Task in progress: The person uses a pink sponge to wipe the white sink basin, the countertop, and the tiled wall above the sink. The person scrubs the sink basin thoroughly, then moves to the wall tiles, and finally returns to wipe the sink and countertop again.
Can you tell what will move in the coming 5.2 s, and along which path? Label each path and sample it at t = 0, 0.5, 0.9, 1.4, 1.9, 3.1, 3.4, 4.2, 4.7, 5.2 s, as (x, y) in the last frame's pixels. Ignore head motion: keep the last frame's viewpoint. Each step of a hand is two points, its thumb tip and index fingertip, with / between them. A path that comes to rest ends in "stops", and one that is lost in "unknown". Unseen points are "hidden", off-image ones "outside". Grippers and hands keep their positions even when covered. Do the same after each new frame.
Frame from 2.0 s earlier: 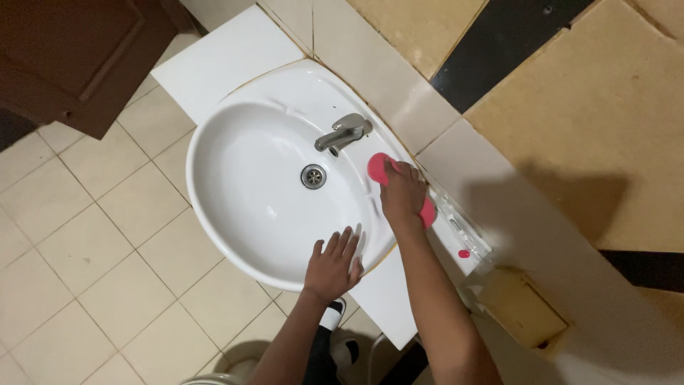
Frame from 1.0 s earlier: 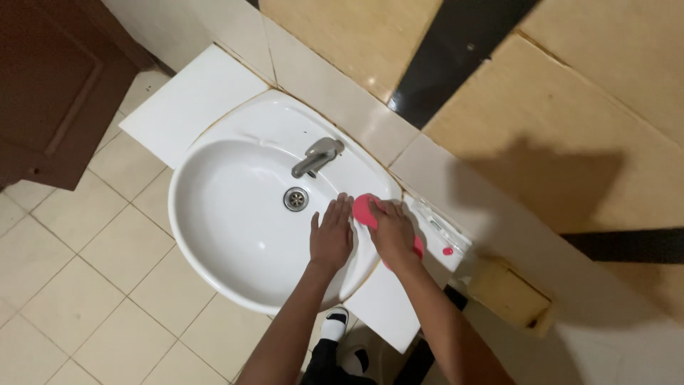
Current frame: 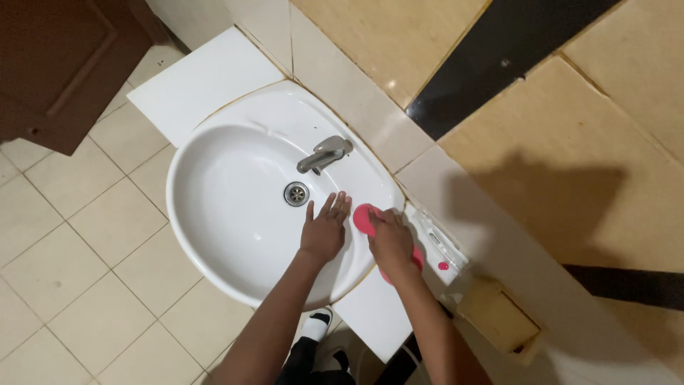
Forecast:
pink sponge: (386, 238) (388, 269) (379, 309) (349, 311) (299, 287) (295, 213) (275, 192) (271, 192) (255, 249) (230, 206)
left hand: (337, 228)/(348, 198) (347, 259)/(342, 230) (338, 262)/(335, 237) (302, 261)/(298, 237) (243, 249)/(237, 226) (208, 232)/(199, 210) (208, 229)/(197, 208) (202, 229)/(188, 203) (193, 226)/(182, 201) (192, 224)/(172, 197)
right hand: (370, 236)/(369, 212) (372, 265)/(371, 239) (365, 311)/(363, 281) (336, 311)/(332, 281) (282, 282)/(283, 254) (289, 222)/(286, 196) (267, 196)/(267, 169) (263, 196)/(260, 168) (256, 257)/(236, 235) (226, 211)/(218, 180)

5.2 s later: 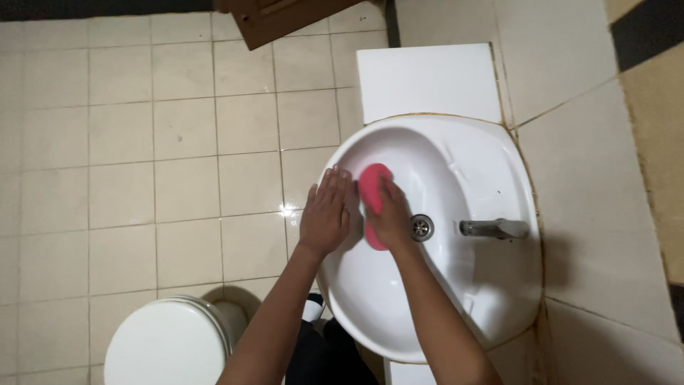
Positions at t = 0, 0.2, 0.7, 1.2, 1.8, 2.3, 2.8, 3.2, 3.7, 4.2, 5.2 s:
pink sponge: (376, 205) (357, 233) (408, 217) (358, 236) (400, 175) (384, 177) (384, 246) (360, 225) (414, 266) (399, 287) (386, 270)
left hand: (343, 209)/(344, 173) (341, 206)/(342, 174) (338, 209)/(342, 176) (344, 204)/(340, 175) (340, 205)/(342, 176) (341, 205)/(343, 176) (344, 204)/(345, 176) (346, 204)/(344, 176) (348, 209)/(350, 181) (356, 204)/(357, 178) (356, 201)/(359, 178)
right hand: (369, 207)/(383, 174) (351, 236)/(358, 201) (399, 216)/(417, 188) (348, 246)/(353, 206) (391, 176)/(409, 145) (383, 176)/(402, 145) (377, 258)/(369, 227) (355, 230)/(360, 198) (404, 275)/(399, 245) (389, 291)/(386, 255) (377, 273)/(378, 238)

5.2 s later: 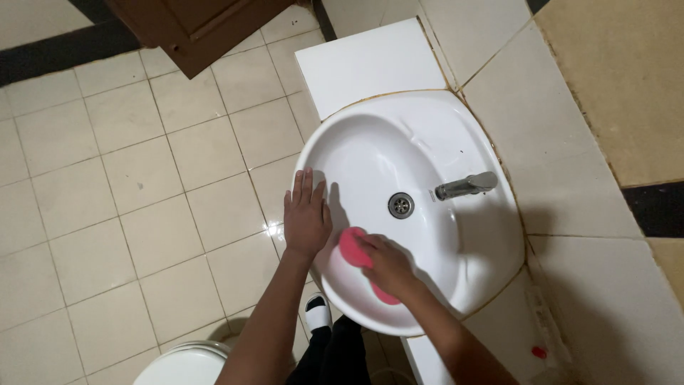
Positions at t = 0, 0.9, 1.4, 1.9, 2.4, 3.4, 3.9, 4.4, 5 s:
pink sponge: (371, 264) (412, 219) (388, 270) (451, 246) (469, 248) (449, 252) (363, 272) (382, 236) (398, 233)
left hand: (324, 204)/(322, 181) (323, 206)/(321, 183) (324, 205)/(323, 184) (327, 206)/(326, 186) (330, 204)/(328, 184) (390, 232)/(399, 203) (333, 224)/(337, 199) (325, 224)/(336, 201) (324, 221)/(332, 199)
right hand: (363, 269)/(356, 236) (405, 221)/(401, 195) (380, 273)/(386, 242) (441, 243)/(466, 213) (454, 249)/(473, 218) (439, 259)/(434, 229) (355, 278)/(347, 246) (375, 239)/(381, 210) (385, 235)/(392, 206)

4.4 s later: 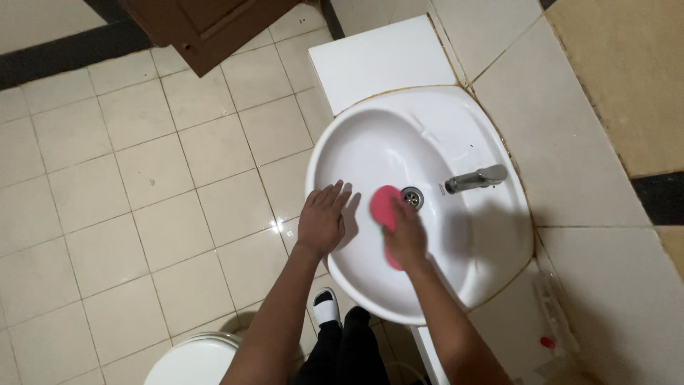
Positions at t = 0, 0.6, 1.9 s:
pink sponge: (393, 226) (408, 223) (395, 238)
right hand: (386, 230)/(392, 200) (395, 225)/(402, 196) (386, 260)/(385, 219)

